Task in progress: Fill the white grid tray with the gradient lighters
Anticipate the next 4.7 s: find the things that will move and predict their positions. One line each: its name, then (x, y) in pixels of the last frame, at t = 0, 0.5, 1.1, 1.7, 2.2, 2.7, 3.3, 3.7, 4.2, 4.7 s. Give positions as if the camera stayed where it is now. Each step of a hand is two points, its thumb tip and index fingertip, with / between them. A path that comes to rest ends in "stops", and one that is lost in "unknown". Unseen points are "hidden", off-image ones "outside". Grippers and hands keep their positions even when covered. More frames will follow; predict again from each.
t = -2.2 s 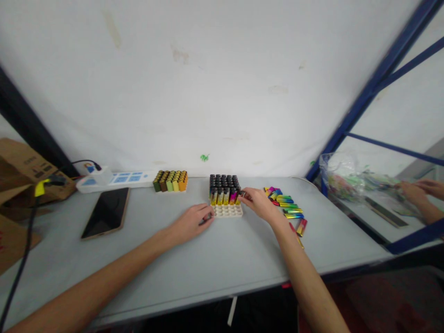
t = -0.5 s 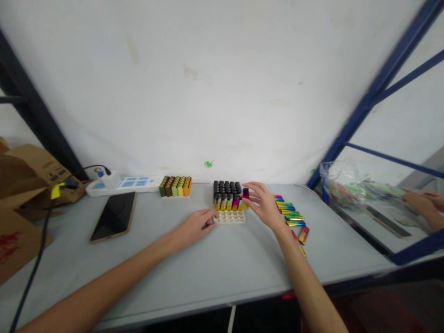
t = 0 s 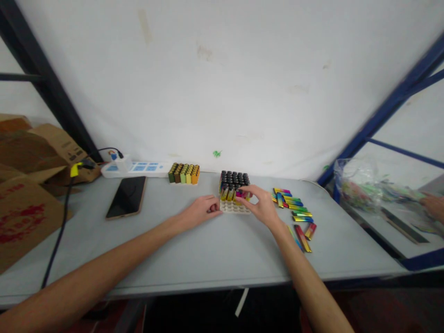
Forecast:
pink-yellow gradient lighter: (241, 196) (227, 196) stops
blue-yellow gradient lighter: hidden hidden hidden hidden (264, 190) (244, 196) (230, 194) stops
right hand: (238, 197)/(238, 190) (231, 198)/(226, 189) (230, 195)/(224, 186) (274, 187)/(277, 180) (263, 188)/(263, 180) (244, 194)/(244, 188) (229, 200)/(226, 189) (269, 188)/(270, 182) (264, 197)/(263, 192) (261, 196)/(264, 197)

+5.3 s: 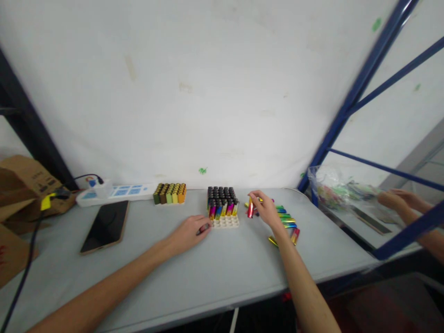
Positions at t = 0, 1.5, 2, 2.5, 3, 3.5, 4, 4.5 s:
red-gold gradient lighter: (250, 208) (243, 199) (231, 208) (226, 211) stops
right hand: (252, 196)/(248, 197) (243, 201)/(245, 194) (230, 209)/(226, 196) (226, 214)/(225, 205) (226, 211)/(225, 207) (224, 213)/(221, 206) (259, 205)/(263, 197) (251, 206)/(251, 205)

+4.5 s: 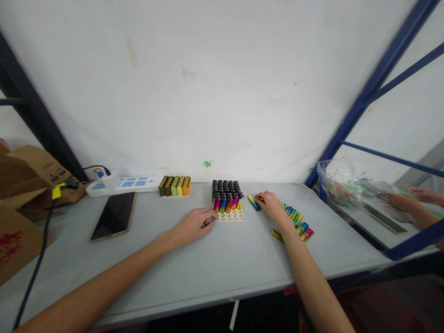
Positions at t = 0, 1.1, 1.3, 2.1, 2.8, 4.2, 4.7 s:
pink-yellow gradient lighter: (260, 199) (245, 198) (241, 202) (236, 206) stops
right hand: (256, 200)/(256, 199) (243, 200)/(243, 196) (239, 205)/(238, 200) (231, 203)/(244, 205) (230, 205)/(242, 206) (261, 195)/(271, 203) (264, 205)/(264, 203)

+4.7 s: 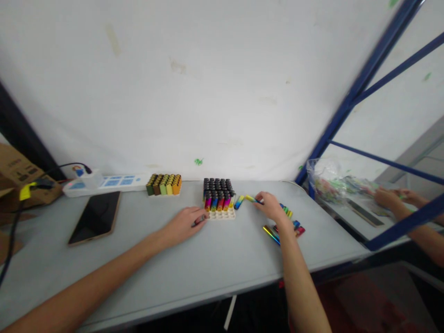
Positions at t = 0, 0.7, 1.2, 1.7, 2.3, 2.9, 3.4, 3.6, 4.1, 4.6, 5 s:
blue-yellow gradient lighter: (254, 201) (241, 196) (235, 201) (233, 203) stops
blue-yellow gradient lighter: (239, 203) (239, 203) (239, 203) (239, 203) (238, 206) (240, 205) (232, 196) (216, 204) (207, 208) stops
right hand: (255, 203)/(255, 201) (243, 197)/(243, 187) (238, 199)/(237, 194) (236, 202)/(237, 198) (244, 208)/(239, 202) (239, 208)/(238, 203) (233, 199)/(234, 191) (220, 205)/(221, 197) (210, 211)/(206, 203) (213, 212)/(205, 208) (213, 209)/(209, 200)

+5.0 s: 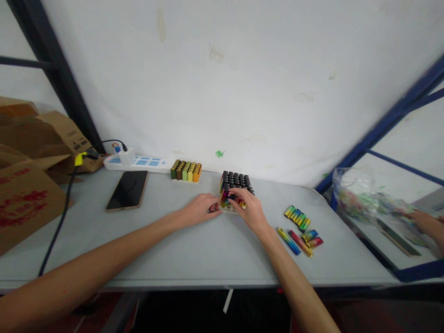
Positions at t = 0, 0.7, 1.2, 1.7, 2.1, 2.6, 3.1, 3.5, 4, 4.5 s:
blue-yellow gradient lighter: hidden hidden hidden (294, 213) (282, 199) (241, 207) (234, 198) (234, 199) stops
right hand: (231, 201)/(228, 192) (227, 203)/(221, 189) (276, 185)/(274, 179) (285, 216)/(290, 206) (278, 207)/(280, 192) (243, 206)/(237, 199) (235, 197)/(234, 187) (235, 199)/(234, 192) (231, 201)/(230, 196) (255, 188)/(252, 183)

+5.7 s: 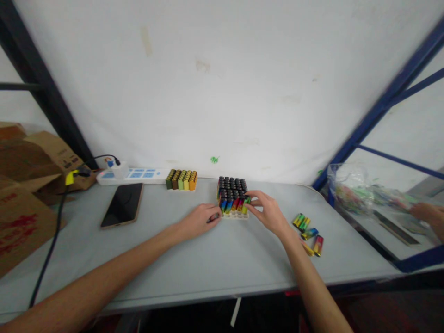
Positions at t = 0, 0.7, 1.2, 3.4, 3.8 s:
green-yellow gradient lighter: (246, 206) (235, 207) stops
blue-yellow gradient lighter: (290, 242) (290, 242) (290, 242) (260, 209) (266, 201)
red-gold gradient lighter: (301, 243) (301, 243) (301, 243) (273, 221) (273, 220)
right hand: (247, 205)/(245, 196) (237, 205)/(233, 201) (277, 202)/(276, 198) (252, 203)/(257, 201) (260, 191)/(259, 188)

